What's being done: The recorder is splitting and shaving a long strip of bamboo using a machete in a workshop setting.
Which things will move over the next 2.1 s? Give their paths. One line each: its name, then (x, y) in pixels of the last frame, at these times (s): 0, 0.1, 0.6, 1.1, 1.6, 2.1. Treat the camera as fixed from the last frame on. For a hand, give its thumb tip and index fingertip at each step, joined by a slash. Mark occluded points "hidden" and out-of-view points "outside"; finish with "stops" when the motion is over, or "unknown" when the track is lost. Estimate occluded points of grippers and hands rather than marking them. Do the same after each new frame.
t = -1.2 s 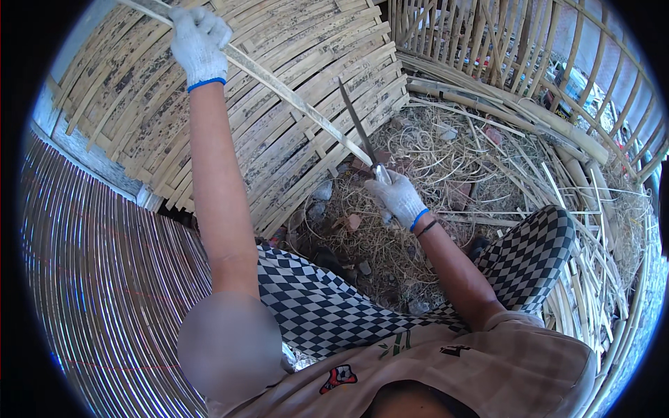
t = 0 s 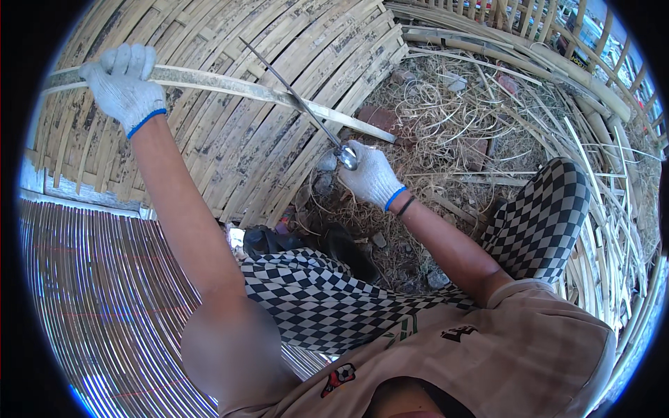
machete: (302, 104) (331, 108) (337, 110) (320, 110) (391, 144) (321, 97)
left hand: (81, 67)/(111, 71) (80, 65)/(111, 70) (82, 61)/(110, 68) (75, 66)/(108, 63) (71, 60)/(97, 77) (74, 57)/(103, 63)
right hand: (343, 164)/(345, 154) (361, 166)/(364, 160) (371, 166)/(372, 158) (364, 169)/(364, 162) (400, 175)/(402, 174) (360, 155)/(362, 149)

